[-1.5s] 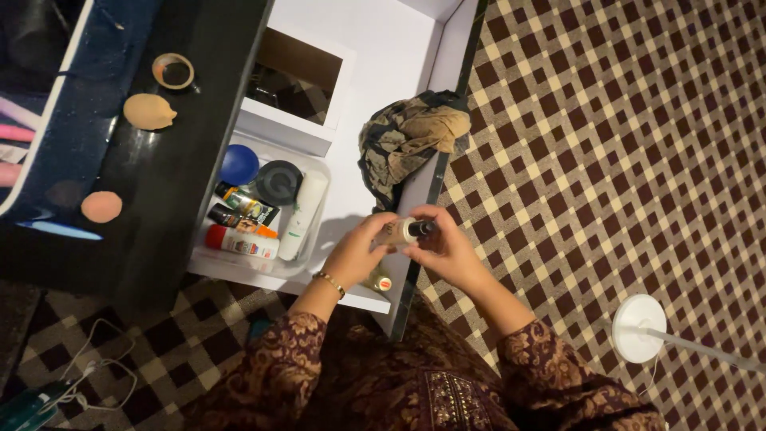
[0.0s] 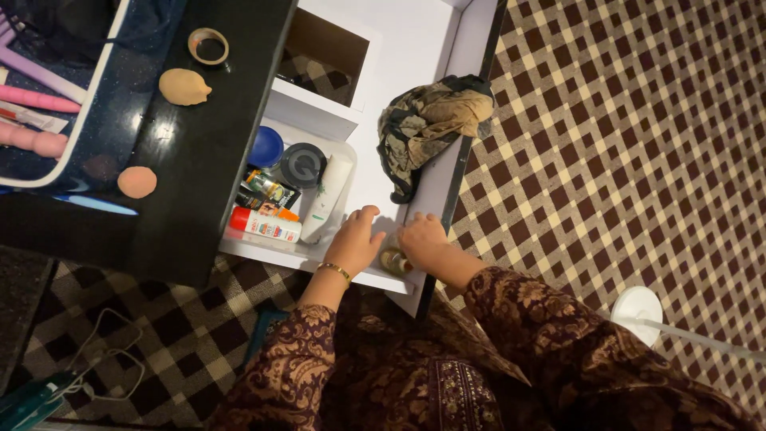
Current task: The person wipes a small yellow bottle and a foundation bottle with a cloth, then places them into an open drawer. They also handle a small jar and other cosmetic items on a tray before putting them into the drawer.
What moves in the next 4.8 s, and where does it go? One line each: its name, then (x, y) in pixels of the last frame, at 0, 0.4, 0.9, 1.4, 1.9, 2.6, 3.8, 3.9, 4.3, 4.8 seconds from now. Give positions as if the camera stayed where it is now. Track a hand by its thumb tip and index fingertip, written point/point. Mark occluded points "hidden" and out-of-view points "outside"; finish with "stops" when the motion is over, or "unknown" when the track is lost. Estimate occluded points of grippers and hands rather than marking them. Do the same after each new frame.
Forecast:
left hand: (382, 235)/(375, 212) (381, 235)/(375, 213) (340, 229)/(334, 216) (256, 240)/(254, 229) outside outside outside outside outside outside
right hand: (413, 261)/(409, 236) (416, 248)/(409, 230) (395, 218)/(393, 207) (410, 196)/(408, 206) (133, 129)/(125, 133) outside outside outside outside (136, 150)/(126, 121)

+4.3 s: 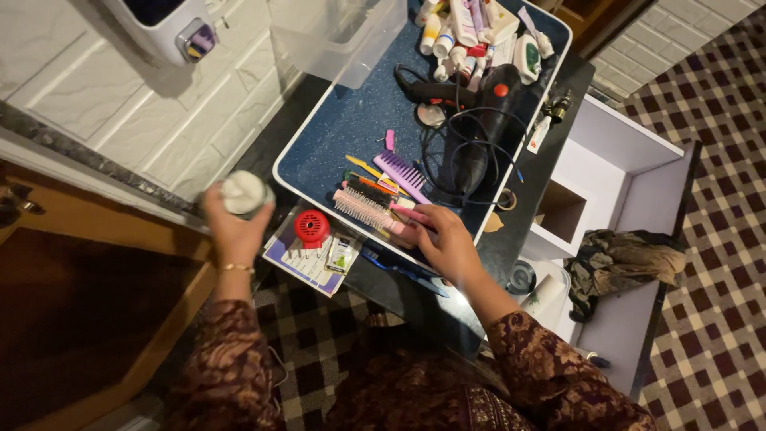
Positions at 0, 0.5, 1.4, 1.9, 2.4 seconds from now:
glass jar of cotton balls: (244, 195) (424, 249) (694, 402) outside outside
brown and black patterned cloth: (622, 263) (622, 263) (664, 295) outside outside
left hand: (269, 205)/(219, 181) (417, 279)/(390, 207) outside/(651, 355) outside/(742, 360) outside
right hand: (419, 230)/(417, 209) (532, 282)/(530, 264) (724, 295)/(709, 291) outside outside

